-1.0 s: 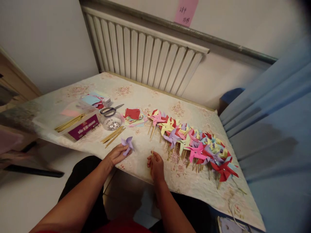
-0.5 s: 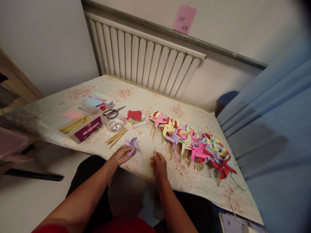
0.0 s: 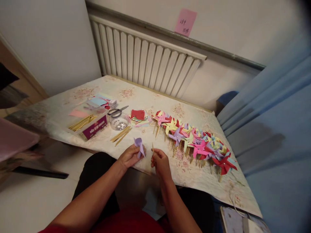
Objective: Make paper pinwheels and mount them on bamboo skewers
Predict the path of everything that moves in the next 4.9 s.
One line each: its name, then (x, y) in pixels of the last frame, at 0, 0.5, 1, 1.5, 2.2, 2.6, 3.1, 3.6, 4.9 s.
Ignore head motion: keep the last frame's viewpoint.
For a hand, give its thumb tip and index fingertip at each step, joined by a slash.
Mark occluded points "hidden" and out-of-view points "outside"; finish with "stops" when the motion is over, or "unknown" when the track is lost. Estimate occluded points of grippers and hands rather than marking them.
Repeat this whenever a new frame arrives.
purple paper pinwheel: (136, 148) (135, 156) (134, 157) stops
bamboo skewer: (153, 151) (144, 162) (142, 165) stops
right hand: (153, 154)/(152, 151) (143, 161)/(143, 157) (141, 164)/(140, 160) (141, 164)/(139, 161) (140, 166)/(139, 162) (139, 167)/(139, 162) stops

